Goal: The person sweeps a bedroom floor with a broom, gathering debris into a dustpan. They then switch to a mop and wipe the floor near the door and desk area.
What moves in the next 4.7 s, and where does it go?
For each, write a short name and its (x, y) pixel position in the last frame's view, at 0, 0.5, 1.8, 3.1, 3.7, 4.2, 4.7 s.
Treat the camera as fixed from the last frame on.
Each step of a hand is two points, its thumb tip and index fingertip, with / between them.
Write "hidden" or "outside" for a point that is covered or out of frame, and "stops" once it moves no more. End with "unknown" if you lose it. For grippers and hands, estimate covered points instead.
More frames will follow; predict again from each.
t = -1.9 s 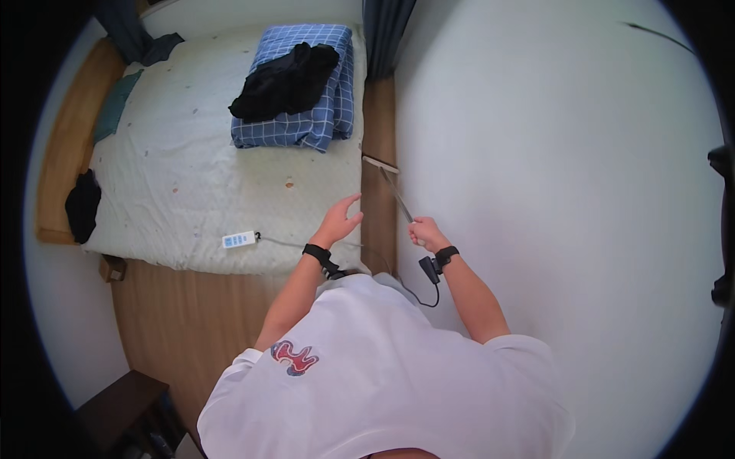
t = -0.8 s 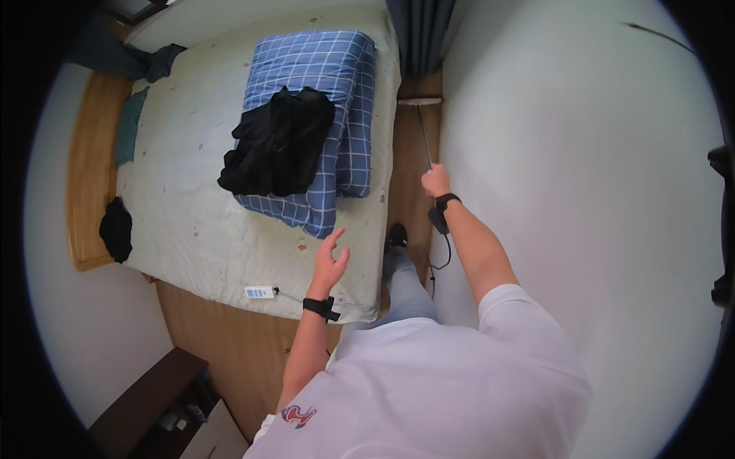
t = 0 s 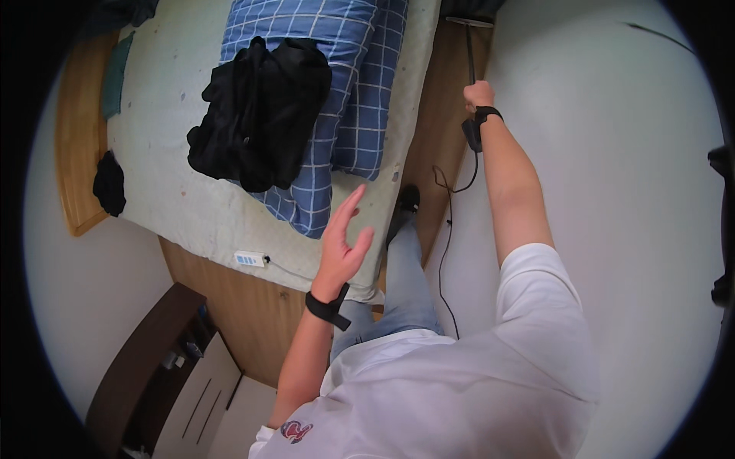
broom with gray handle and white head: (470, 50) (462, 90) (408, 258) (471, 96) (462, 113) (448, 169) (426, 231)
left hand: (370, 229)/(362, 191) (427, 212)/(427, 167) (322, 318)/(318, 299) (364, 297)/(359, 271) unknown
right hand: (470, 91)/(468, 94) (457, 142)/(454, 146) (420, 279)/(417, 285) (479, 131)/(474, 131) (463, 150)/(460, 149) (447, 207)/(444, 206) (431, 261)/(427, 257)

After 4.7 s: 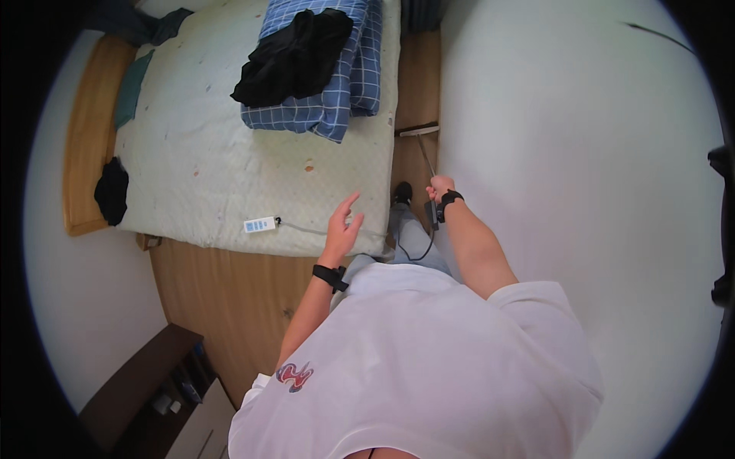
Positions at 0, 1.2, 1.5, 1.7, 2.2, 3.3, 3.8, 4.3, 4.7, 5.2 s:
broom with gray handle and white head: (425, 154) (425, 134) (425, 86) (427, 51) (424, 17) (419, 69) (418, 100) (418, 113) (425, 100) (425, 62)
left hand: (361, 215)/(359, 194) (362, 210)/(360, 188) (364, 178)/(360, 157) (359, 138)/(354, 120) (376, 78)/(371, 64) (367, 75)/(367, 59) (354, 87)/(354, 67) (380, 89)/(382, 71) (363, 93)/(364, 77) (364, 98)/(362, 80)
right hand: (436, 182)/(431, 181) (434, 154)/(433, 156) (435, 112)/(436, 116) (435, 78)/(436, 81) (432, 35)/(432, 37) (427, 93)/(428, 91) (420, 125)/(417, 123) (427, 130)/(430, 130) (438, 102)/(442, 101) (437, 77)/(437, 76)

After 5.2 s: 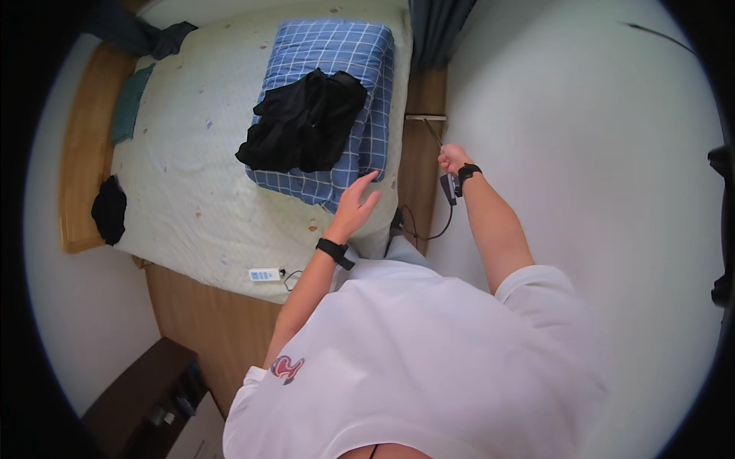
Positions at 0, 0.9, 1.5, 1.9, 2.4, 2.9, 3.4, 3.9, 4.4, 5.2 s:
broom with gray handle and white head: (433, 131) (427, 153) (415, 216) (407, 249) (405, 277) (411, 299) (407, 320) (386, 330) (372, 349) (372, 381)
left hand: (375, 195)/(374, 173) (394, 200)/(388, 177) (355, 268)/(353, 245) (338, 296)/(339, 276) (348, 305)/(349, 286) (377, 336)/(383, 320) (388, 350)/(398, 335) (378, 336)/(389, 325) (378, 341)/(390, 332) (379, 342)/(390, 334)
right hand: (443, 148)/(443, 148) (437, 189)/(437, 178) (426, 241)/(423, 248) (414, 271)/(409, 279) (413, 303)/(408, 310) (410, 325)/(405, 333) (397, 344)/(394, 349) (375, 352)/(368, 353) (362, 365)/(364, 370) (360, 407)/(359, 401)

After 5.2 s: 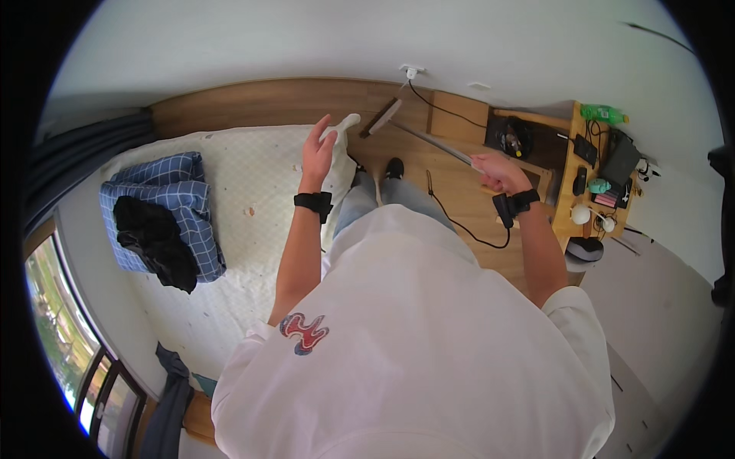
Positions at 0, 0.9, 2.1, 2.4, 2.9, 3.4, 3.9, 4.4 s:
broom with gray handle and white head: (428, 139) (444, 148) (419, 123) (420, 129) (424, 123) (398, 123) (407, 132) (440, 152)
left hand: (334, 133)/(328, 117) (335, 145)/(330, 128) (345, 138)/(342, 120) (347, 143)/(345, 126) (351, 148)/(350, 132) (363, 152)/(360, 137) (376, 185)/(372, 169) (390, 195)/(384, 178)
right hand: (476, 162)/(470, 162) (485, 168)/(485, 174) (473, 139)/(473, 145) (481, 150)/(474, 152) (466, 150)/(463, 150) (445, 146)/(446, 150) (439, 154)/(433, 151) (469, 170)/(463, 172)

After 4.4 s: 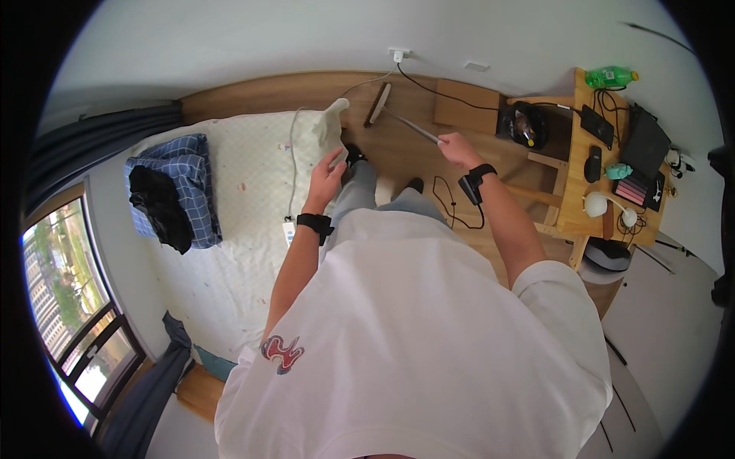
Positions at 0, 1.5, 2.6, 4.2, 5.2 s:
broom with gray handle and white head: (409, 124) (413, 117) (433, 175) (422, 218) (412, 215)
left hand: (343, 164)/(341, 149) (338, 147)/(338, 134) (377, 176)/(380, 160) (369, 186)/(373, 173) (356, 226)/(357, 211)
right hand: (443, 143)/(439, 147) (444, 142)/(442, 141) (440, 218)/(441, 221) (426, 259)/(428, 259) (421, 250)/(421, 247)

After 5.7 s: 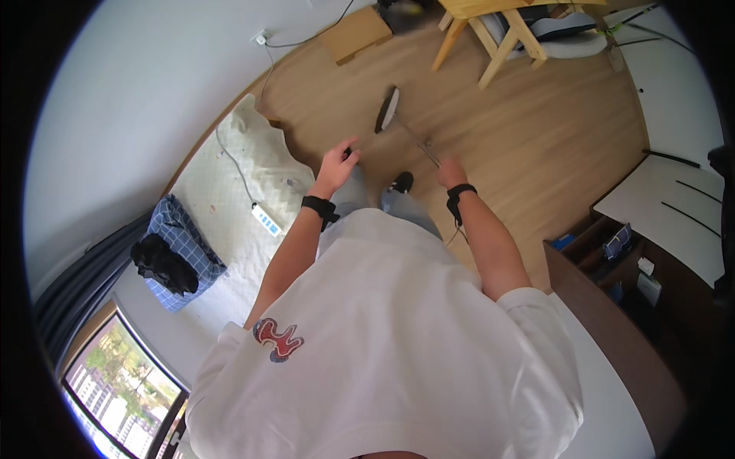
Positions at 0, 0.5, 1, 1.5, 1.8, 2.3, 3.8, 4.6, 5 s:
broom with gray handle and white head: (413, 137) (436, 159) (430, 161) (413, 150) (385, 122) (358, 81) (475, 178) (437, 174) (380, 147)
left hand: (356, 152)/(354, 139) (346, 149)/(346, 137) (321, 135)/(324, 124) (309, 129)/(312, 117) (298, 131)/(301, 120) (291, 147)/(292, 137) (381, 155)/(380, 137) (305, 208)/(301, 195) (292, 230)/(287, 219)
right hand: (440, 169)/(441, 169) (460, 194)/(460, 195) (450, 190)/(453, 193) (439, 175)/(446, 166) (420, 143)/(422, 146) (389, 101)/(386, 105) (495, 214)/(492, 213) (472, 187)/(472, 189) (417, 159)/(416, 162)

